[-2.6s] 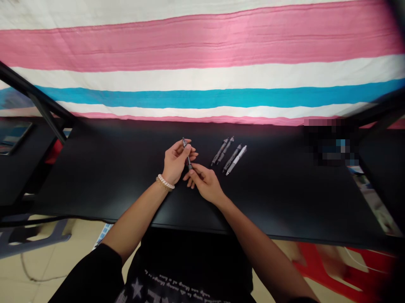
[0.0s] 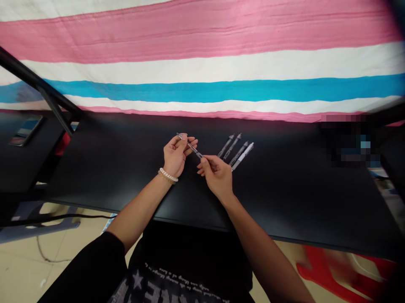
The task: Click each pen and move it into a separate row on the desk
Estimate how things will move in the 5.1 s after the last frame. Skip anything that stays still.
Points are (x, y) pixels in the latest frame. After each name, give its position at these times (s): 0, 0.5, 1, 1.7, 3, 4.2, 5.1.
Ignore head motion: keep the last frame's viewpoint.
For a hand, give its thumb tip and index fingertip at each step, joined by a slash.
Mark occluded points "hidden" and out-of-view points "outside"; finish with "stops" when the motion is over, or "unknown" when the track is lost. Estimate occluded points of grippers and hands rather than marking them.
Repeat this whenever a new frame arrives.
white click pen: (243, 157) (243, 157) (243, 157) (243, 157) (212, 162) (204, 156) (204, 162)
gray and black click pen: (192, 147) (191, 148) (184, 156) (203, 154) (192, 158) hidden (181, 173)
gray and black click pen: (225, 147) (225, 147) (225, 147) (225, 147) (197, 159) (187, 171) (187, 169)
gray and black click pen: (232, 147) (232, 147) (232, 147) (232, 147) (201, 158) (192, 167) (191, 164)
gray and black click pen: (238, 155) (238, 155) (238, 155) (238, 155) (204, 158) (197, 163) (203, 162)
left hand: (188, 134)/(187, 136) (189, 135)/(188, 136) (172, 133)/(175, 150) (206, 149)/(204, 140) (197, 147)/(196, 135) (197, 146)/(198, 142) (198, 147)/(198, 138)
right hand: (200, 159)/(200, 156) (202, 157)/(197, 166) (190, 165)/(190, 174) (203, 160)/(205, 163) (203, 169)/(211, 151) (194, 169)/(196, 154) (203, 170)/(199, 168)

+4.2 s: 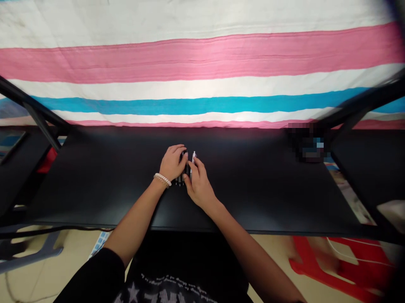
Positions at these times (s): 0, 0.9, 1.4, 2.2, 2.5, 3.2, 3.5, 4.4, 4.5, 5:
white click pen: (194, 162) (194, 168) (185, 158) (187, 154) stops
left hand: (187, 154)/(188, 149) (188, 154)/(187, 145) (181, 144)/(179, 140) (181, 145)/(179, 145) (181, 145)/(179, 146) (176, 143)/(175, 144) (176, 142)/(173, 141) (172, 140)/(169, 140) (176, 142)/(174, 141) (176, 142)/(174, 141)
right hand: (186, 175)/(187, 161) (194, 175)/(190, 174) (190, 161)/(187, 162) (196, 160)/(193, 160) (197, 162)/(192, 159) (195, 161)/(194, 158) stops

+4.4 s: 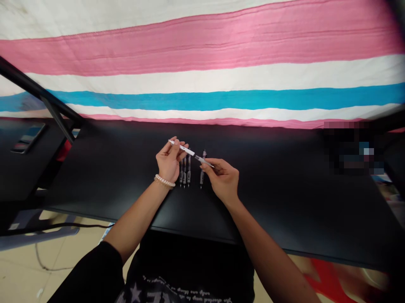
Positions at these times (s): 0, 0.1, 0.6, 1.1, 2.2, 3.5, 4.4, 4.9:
white click pen: (191, 153) (195, 155) (193, 155) (194, 155) (192, 156) (232, 152) stops
gray and black click pen: (202, 170) (202, 170) (202, 170) (202, 170) (202, 170) (202, 170) (197, 158) (196, 156)
left hand: (179, 140)/(177, 138) (184, 142)/(182, 140) (184, 142)/(182, 140) (185, 142)/(183, 141) (172, 137)/(183, 145) (184, 148)/(191, 148) (189, 144)/(191, 141) (187, 143)/(187, 140)
right hand: (203, 164)/(204, 160) (203, 164)/(204, 161) (202, 164)/(202, 161) (203, 164)/(204, 159) (204, 165)/(201, 166) (197, 179)/(196, 176) (205, 165)/(199, 166) (202, 167)/(204, 161)

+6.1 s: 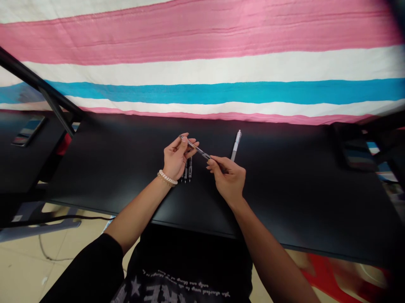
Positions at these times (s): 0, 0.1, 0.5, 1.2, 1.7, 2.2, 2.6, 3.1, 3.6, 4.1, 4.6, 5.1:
gray and black click pen: (190, 167) (190, 167) (190, 167) (190, 167) (190, 167) (190, 167) (190, 167) (203, 150) (202, 152) (204, 151) stops
gray and black click pen: (201, 151) (201, 151) (199, 151) (197, 151) (185, 159) (225, 151) (229, 151) stops
left hand: (188, 137)/(189, 135) (188, 137)/(188, 134) (187, 137)/(189, 135) (190, 137)/(190, 136) (174, 137)/(182, 144) (183, 136)/(190, 133) (184, 138)/(187, 140) (191, 142)/(190, 136) (191, 138)/(192, 137) (186, 136)/(187, 135) stops
right hand: (209, 160)/(207, 157) (208, 160)/(209, 154) (207, 160)/(206, 157) (208, 160)/(204, 167) (193, 171)/(195, 176) (222, 158)/(218, 158) (189, 178)/(187, 173) (203, 165)/(202, 157) (203, 164)/(203, 177) (203, 164)/(203, 159) (205, 162)/(204, 157) (207, 163)/(206, 160)

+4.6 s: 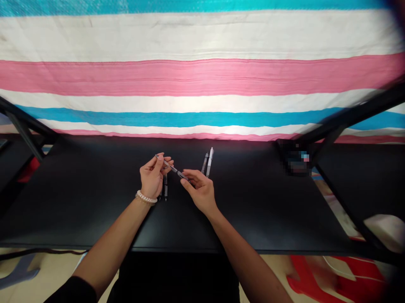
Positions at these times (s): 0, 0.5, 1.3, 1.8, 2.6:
right hand: (182, 178)/(181, 173) (184, 178)/(183, 176) (182, 179)/(182, 176) (182, 179)/(181, 179) (181, 180)/(178, 191)

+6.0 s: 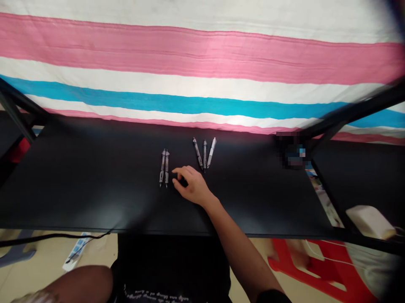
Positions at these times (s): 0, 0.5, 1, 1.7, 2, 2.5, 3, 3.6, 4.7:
gray and black click pen: (167, 168) (167, 168) (175, 162) (181, 157) (172, 156) (173, 157) (172, 156) stops
right hand: (174, 179)/(171, 174) (165, 190)/(165, 184) (177, 178)/(171, 175) (183, 170)/(180, 166) (181, 171)/(177, 164) (183, 167)/(178, 163) stops

